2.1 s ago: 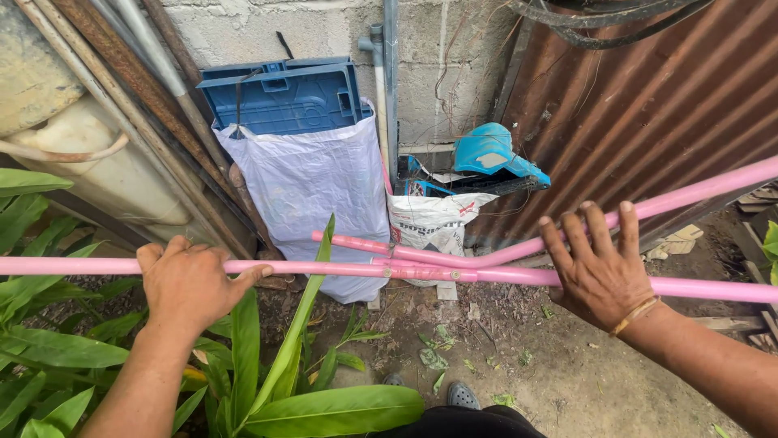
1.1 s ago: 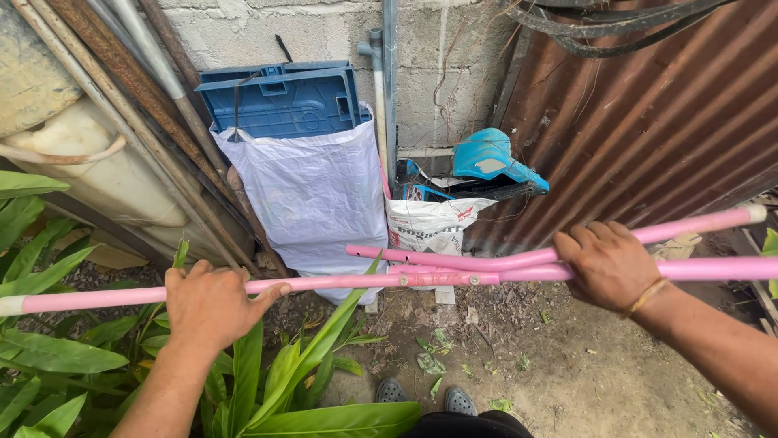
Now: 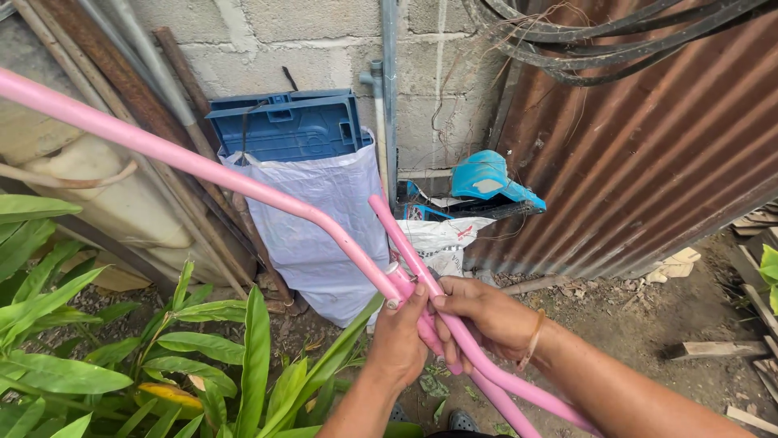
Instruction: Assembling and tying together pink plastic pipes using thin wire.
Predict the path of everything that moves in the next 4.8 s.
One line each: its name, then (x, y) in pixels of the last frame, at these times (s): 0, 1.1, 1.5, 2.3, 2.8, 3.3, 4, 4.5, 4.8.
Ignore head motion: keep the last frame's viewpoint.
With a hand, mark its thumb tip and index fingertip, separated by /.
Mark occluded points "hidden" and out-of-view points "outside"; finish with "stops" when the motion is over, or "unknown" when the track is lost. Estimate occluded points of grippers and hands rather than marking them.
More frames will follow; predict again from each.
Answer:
joined pink pipes, one bent and one straight: (401, 296) (360, 301) (383, 293) (388, 282) (402, 291) (401, 297) (390, 307) (362, 311) (343, 314)
single bent pink pipe: (474, 353) (536, 258) (511, 298) (471, 301) (472, 309) (483, 309) (463, 291) (422, 302) (412, 318)
left hand: (421, 290)/(436, 295) (348, 257)/(366, 261) (394, 257)/(396, 249) (414, 262)/(410, 256) (431, 273)/(423, 258) (434, 288)/(430, 284) (418, 297)/(417, 292) (389, 295)/(388, 285) (360, 293)/(365, 293)
right hand: (437, 294)/(434, 308) (465, 246)/(482, 230) (438, 286)/(452, 282) (436, 283)/(441, 269) (449, 277)/(451, 276) (448, 274)/(453, 277) (428, 296)/(430, 288) (407, 323)/(405, 307) (386, 335)/(389, 293)

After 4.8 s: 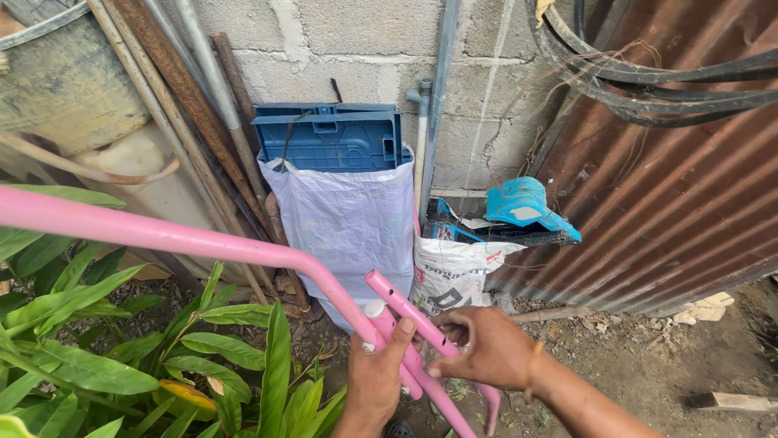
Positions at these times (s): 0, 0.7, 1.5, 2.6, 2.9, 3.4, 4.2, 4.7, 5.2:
joined pink pipes, one bent and one straight: (387, 343) (361, 335) (391, 299) (341, 248) (344, 232) (351, 215) (354, 206) (360, 201) (367, 166)
single bent pink pipe: (459, 355) (403, 343) (524, 284) (437, 119) (429, 110) (421, 109) (418, 183) (412, 174) (412, 174)
left hand: (406, 324)/(410, 322) (382, 314)/(384, 316) (406, 269)/(407, 261) (354, 219)/(358, 222) (354, 204)/(355, 209) (360, 189)/(362, 198) (366, 187)/(369, 195) (374, 182)/(373, 189) (345, 128)/(371, 143)
right hand: (432, 372)/(434, 324) (466, 200)/(460, 178) (489, 291)/(493, 296) (434, 136)/(443, 124) (422, 131)/(430, 118) (418, 136)/(424, 127) (428, 202)/(430, 202) (425, 209)/(421, 207) (391, 205)/(385, 219)

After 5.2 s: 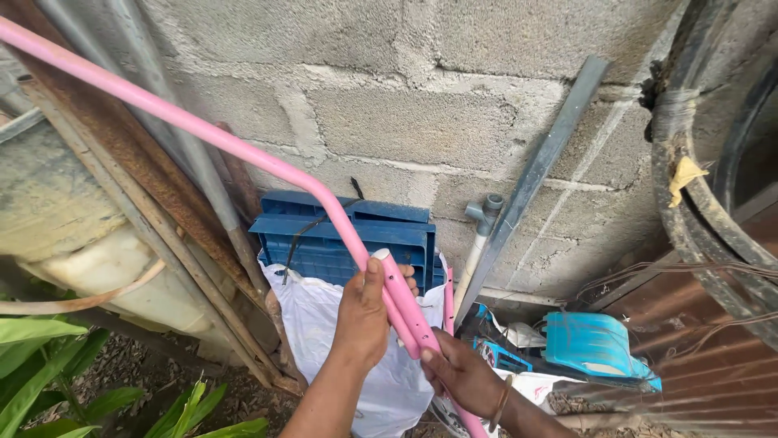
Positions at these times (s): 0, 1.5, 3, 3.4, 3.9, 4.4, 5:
joined pink pipes, one bent and one straight: (395, 298) (459, 431) outside outside outside outside outside
left hand: (371, 261)/(403, 268) (466, 435)/(451, 364) outside outside outside outside outside
right hand: (422, 354)/(413, 362) outside outside outside outside outside outside

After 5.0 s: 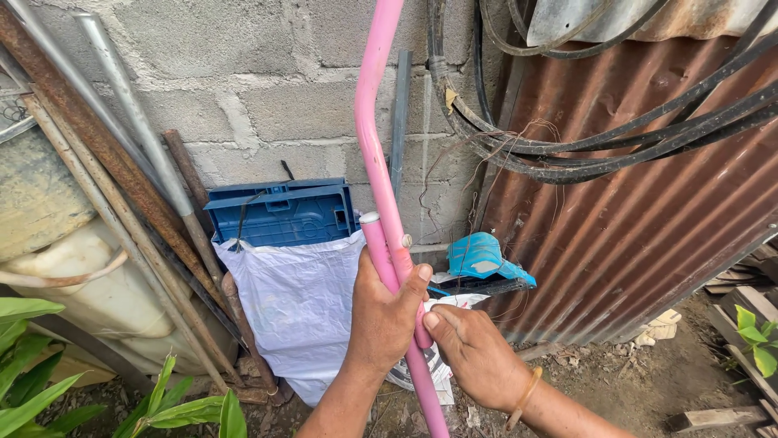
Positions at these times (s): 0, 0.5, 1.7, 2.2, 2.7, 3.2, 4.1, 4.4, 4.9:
joined pink pipes, one bent and one straight: (399, 274) (406, 298) (490, 298) (540, 327) (559, 319) (599, 328) (538, 405) (540, 369) (520, 327)
left hand: (427, 269)/(403, 244) (437, 285)/(417, 277) (488, 327)/(470, 287) (402, 351)/(391, 344) (422, 330)/(395, 323) (393, 306)/(363, 291) (348, 319)/(339, 290) (340, 347)/(317, 335) (338, 327)/(315, 312)
right hand: (426, 315)/(434, 343) (428, 275)/(447, 283) (530, 269)/(538, 205) (771, 340)/outside outside outside outside outside outside

